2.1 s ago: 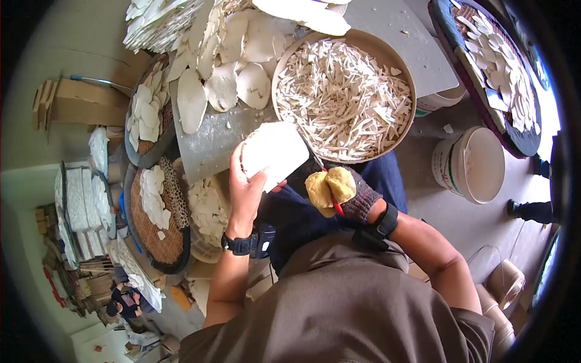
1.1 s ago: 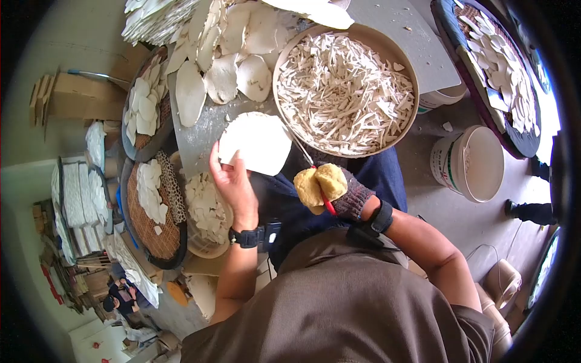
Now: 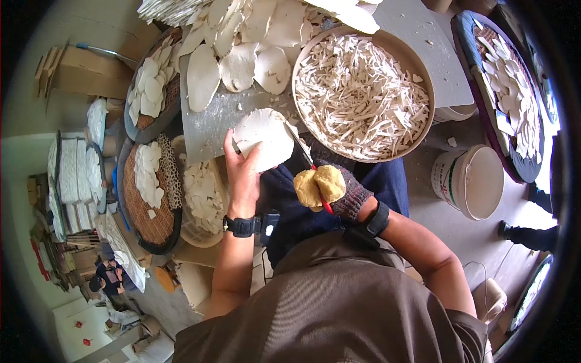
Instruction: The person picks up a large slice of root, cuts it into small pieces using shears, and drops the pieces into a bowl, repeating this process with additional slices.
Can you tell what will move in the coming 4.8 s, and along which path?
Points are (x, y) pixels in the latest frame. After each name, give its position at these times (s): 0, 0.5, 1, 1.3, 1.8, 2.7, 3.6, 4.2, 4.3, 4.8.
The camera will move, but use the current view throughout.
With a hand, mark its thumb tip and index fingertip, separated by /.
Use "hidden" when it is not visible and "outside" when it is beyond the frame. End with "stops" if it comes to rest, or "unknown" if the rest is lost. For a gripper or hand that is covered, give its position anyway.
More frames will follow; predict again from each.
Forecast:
shears with yellow padded handles: (316, 174) (316, 171) (320, 170) (322, 165) (322, 171) (332, 182) (338, 176) (342, 185) (341, 187) (338, 192)
large white root slice: (264, 140) (273, 144) (275, 145) (278, 146) (277, 152) (269, 163) (273, 132) (288, 171) (279, 182) hidden
left hand: (260, 145)/(237, 128) (267, 150)/(247, 129) (270, 152)/(250, 124) (270, 152)/(257, 126) (267, 149)/(263, 127) (259, 158)/(268, 151) (254, 145)/(247, 125) (274, 159)/(282, 144) (283, 159)/(297, 146) (334, 101)/(320, 107)
right hand: (309, 184)/(306, 181) (309, 185)/(306, 179) (311, 183)/(308, 180) (313, 185)/(310, 173) (314, 187)/(311, 179) (327, 192)/(322, 189) (331, 191)/(324, 184) (336, 198)/(328, 194) (336, 196)/(330, 197) (335, 212)/(332, 202)

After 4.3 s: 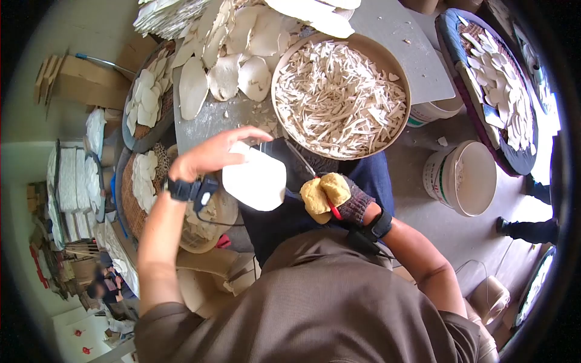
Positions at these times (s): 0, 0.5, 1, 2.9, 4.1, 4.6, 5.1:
jagged white root slice: hidden hidden hidden hidden (229, 108) (226, 111) (246, 132)
small brown-edged root slice: hidden hidden hidden hidden (211, 98) (221, 104) (221, 104)
left hand: (258, 156)/(271, 145) (308, 103)/(296, 109) (260, 132)/(256, 137) (185, 183)/(188, 177) (216, 115)/(204, 102) (218, 110)/(219, 101) (237, 137)/(231, 123)
right hand: (314, 193)/(309, 195) (315, 209)/(311, 200) (312, 210)/(310, 202) (306, 201)/(304, 196) (309, 203)/(308, 195) (311, 205)/(308, 195) (311, 194)/(308, 185)

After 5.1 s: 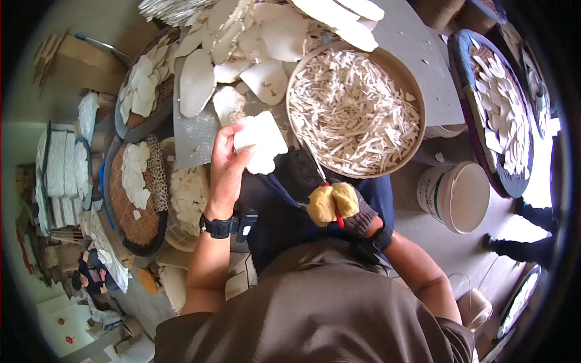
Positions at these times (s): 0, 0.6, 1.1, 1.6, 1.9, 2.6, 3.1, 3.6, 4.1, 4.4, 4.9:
jagged white root slice: (261, 142) (285, 151) (281, 148) (286, 153) (286, 151) (290, 143) (294, 141) (303, 140) (298, 145) (302, 149) (301, 160)
left hand: (251, 146)/(244, 129) (276, 155)/(264, 136) (278, 153)/(268, 133) (282, 160)/(275, 137) (282, 155)/(267, 133) (285, 149)/(265, 127) (289, 144)/(275, 122) (296, 143)/(287, 124) (294, 142)/(288, 126) (297, 147)/(296, 131) (301, 153)/(302, 138)
right hand: (321, 210)/(318, 200) (315, 202)/(309, 193) (311, 204)/(308, 196) (315, 201)/(311, 192) (315, 196)/(310, 188) (321, 190)/(312, 186) (326, 192)/(313, 188) (312, 205)/(307, 193) (317, 193)/(308, 189) (319, 192)/(311, 189) (327, 206)/(327, 198)

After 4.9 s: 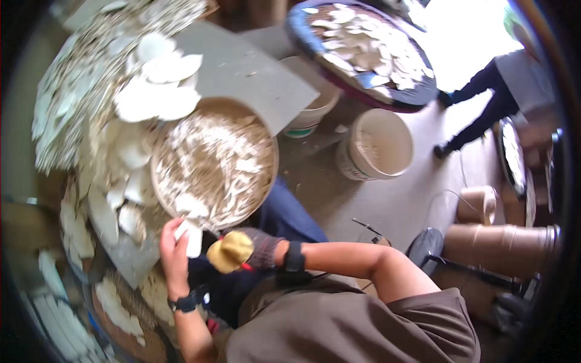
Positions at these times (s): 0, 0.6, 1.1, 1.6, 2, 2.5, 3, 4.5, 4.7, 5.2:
shears with yellow padded handles: (224, 243) (238, 284) (234, 284) (232, 242) (248, 227) (228, 243) (226, 252) (224, 256) (226, 255) (220, 245)
narrow white root piece: (192, 205) (192, 205) (190, 204) (163, 219) (179, 228) (184, 236) (175, 236) (186, 242) stops
left hand: (185, 233)/(181, 221) (158, 160)/(170, 131) (181, 211)/(178, 200) (160, 235)/(158, 225) (171, 246)/(171, 238) (181, 250)/(175, 239) (169, 245)/(159, 236) (181, 243)/(176, 230) (182, 244)/(177, 234) (174, 241)/(175, 234)
right hand: (229, 260)/(225, 254) (235, 290)/(229, 286) (235, 289)/(227, 283) (236, 257)/(226, 255) (251, 236)/(243, 234) (233, 253)/(221, 255) (225, 263)/(220, 259) (229, 279)/(221, 268) (225, 269)/(220, 263) (225, 259)/(218, 259)

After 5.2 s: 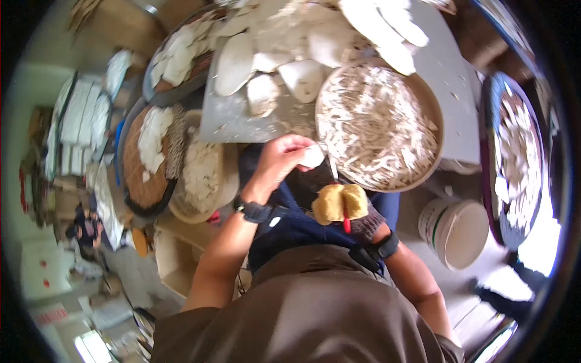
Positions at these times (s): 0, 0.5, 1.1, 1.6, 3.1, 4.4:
shears with yellow padded handles: (340, 191) (316, 201) (305, 208) (298, 212) (335, 208) (325, 189)
small brown-edged root slice: (263, 94) (263, 94) (263, 93) (208, 163) hidden hidden
narrow white root piece: (310, 157) (234, 171) hidden hidden hidden hidden
small white root chip: (277, 79) (277, 79) (277, 79) (277, 79) (268, 96) (309, 150)
left hand: (310, 151)/(313, 146) (230, 167)/(231, 164) (257, 97)/(250, 92) (201, 169)/(200, 162) (268, 98)/(271, 98) (304, 147)/(305, 137)
right hand: (332, 204)/(325, 199) (313, 216)/(312, 212) (299, 228)/(301, 207) (296, 231)/(295, 212) (330, 226)/(330, 209) (312, 207)/(314, 195)

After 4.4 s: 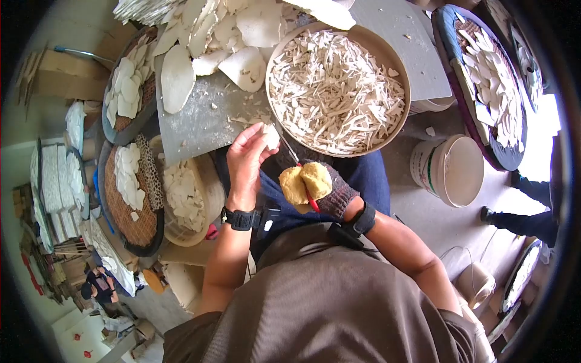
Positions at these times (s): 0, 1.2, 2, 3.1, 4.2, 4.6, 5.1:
shears with yellow padded handles: (300, 172) (295, 174) (297, 185) (321, 169) (318, 173) (305, 171) (308, 168)
rounded white root slice: (245, 69) (245, 69) (245, 69) (280, 127) (279, 146) (264, 150) (269, 154)
left hand: (264, 136)/(263, 126) (264, 136)/(261, 130) (210, 92)/(206, 89) (279, 132)/(242, 115) (283, 154)/(253, 130) (267, 158)/(253, 137) (272, 163)/(255, 141)
right hand: (293, 194)/(291, 181) (290, 201)/(287, 185) (296, 209)/(294, 191) (310, 197)/(310, 178) (308, 200)/(309, 181) (299, 199)/(298, 181) (299, 197)/(298, 179)

